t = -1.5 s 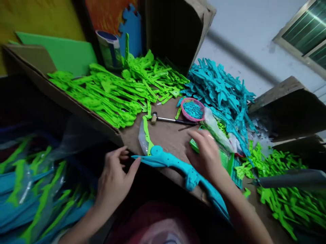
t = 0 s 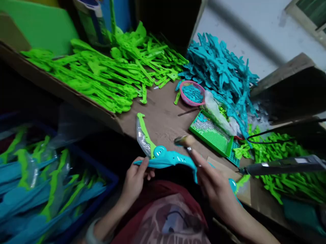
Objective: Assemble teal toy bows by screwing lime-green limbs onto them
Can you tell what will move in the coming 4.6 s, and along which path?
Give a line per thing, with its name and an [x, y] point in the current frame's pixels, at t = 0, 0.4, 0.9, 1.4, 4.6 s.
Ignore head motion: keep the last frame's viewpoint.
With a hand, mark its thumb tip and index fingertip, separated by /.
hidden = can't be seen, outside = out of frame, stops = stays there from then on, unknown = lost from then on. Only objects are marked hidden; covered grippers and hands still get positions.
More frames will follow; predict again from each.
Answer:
assembled teal bow with green limbs: [194, 167] [206, 166] [204, 165] [202, 164] [206, 166]
black-handled hammer: [199, 166] [226, 184] [260, 220] [223, 204] [153, 116]
left hand: [149, 158]/[148, 167] [155, 155]/[149, 165] unknown
right hand: [198, 172]/[191, 154] [237, 195]/[239, 175] [273, 221]/[279, 203] [245, 208]/[240, 190] [248, 124]/[247, 124]

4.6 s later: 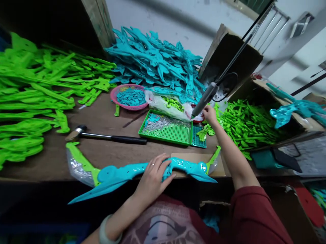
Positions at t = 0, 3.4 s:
right hand: [199, 105]/[200, 105] [188, 166]/[183, 165]

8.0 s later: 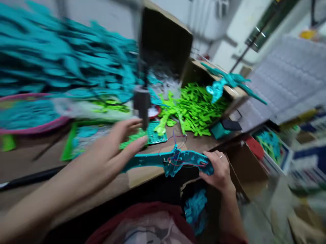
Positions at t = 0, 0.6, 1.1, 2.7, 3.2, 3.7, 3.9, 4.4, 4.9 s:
teal bow half-shell with wires: [173, 161] [124, 176] [128, 172] hidden [124, 166] [127, 168] [122, 174] stops
lime-green limb with round end: hidden hidden hidden hidden hidden [45, 186] [86, 195] [88, 185] [91, 179]
left hand: [147, 142]/[144, 126] [100, 183]/[111, 166] [64, 167]/[64, 159] outside unknown
right hand: [204, 166]/[204, 151] [185, 137]/[186, 138] [151, 165]/[146, 156] unknown

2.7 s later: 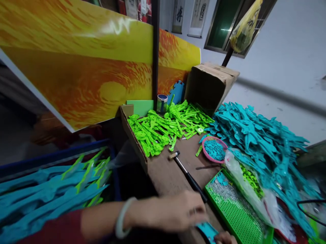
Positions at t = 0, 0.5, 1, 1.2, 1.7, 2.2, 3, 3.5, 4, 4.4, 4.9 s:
teal bow half-shell with wires: hidden [222, 240] outside outside stops
lime-green limb with round end: hidden hidden [220, 220] outside outside outside outside [230, 219] outside outside outside

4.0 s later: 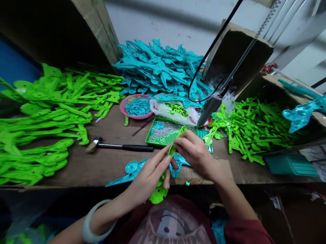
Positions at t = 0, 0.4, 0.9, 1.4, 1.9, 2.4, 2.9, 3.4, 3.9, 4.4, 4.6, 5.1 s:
teal bow half-shell with wires: [176, 165] [176, 165] [176, 165] [176, 165] [176, 165] [176, 165] [176, 165] [176, 165] [176, 165] [176, 165] [176, 165] [169, 163]
lime-green limb with round end: [168, 163] [172, 157] [175, 155] [175, 155] [174, 160] [172, 160] [173, 158] [172, 160] [171, 164] [172, 168] [169, 168] [148, 165]
left hand: [171, 157]/[174, 145] [175, 156]/[177, 162] [173, 158]/[177, 144] [173, 160]/[177, 147] [174, 164]/[180, 152] [170, 164]/[176, 152] [172, 164]/[176, 147] [171, 166]/[175, 151] [169, 168]/[175, 157] [171, 172]/[179, 160] [169, 168]/[177, 164] [148, 149]/[153, 154]
right hand: [177, 144]/[174, 147] [179, 150]/[180, 152] [178, 152]/[180, 152] [180, 152]/[178, 155] [179, 158]/[179, 158] [178, 158]/[177, 160] [178, 158]/[176, 162] [176, 160]/[171, 161] [175, 164]/[171, 165] [175, 167]/[174, 168] [174, 172]/[168, 164] [167, 171]/[165, 162]

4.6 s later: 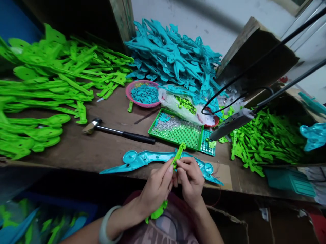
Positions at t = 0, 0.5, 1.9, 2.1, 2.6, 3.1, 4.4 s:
teal bow half-shell with wires: [172, 160] [171, 159] [183, 167] [184, 165] [174, 162] stops
lime-green limb with round end: [173, 166] [151, 159] hidden [113, 155] [101, 159] [107, 153] [114, 153]
left hand: [173, 166]/[180, 162] [154, 141]/[157, 148] unknown
right hand: [178, 172]/[174, 162] [169, 169]/[168, 158] [195, 174]/[194, 172] [202, 166]/[199, 163] [161, 158]/[159, 157] [142, 158]/[140, 154] [130, 157]/[131, 160]

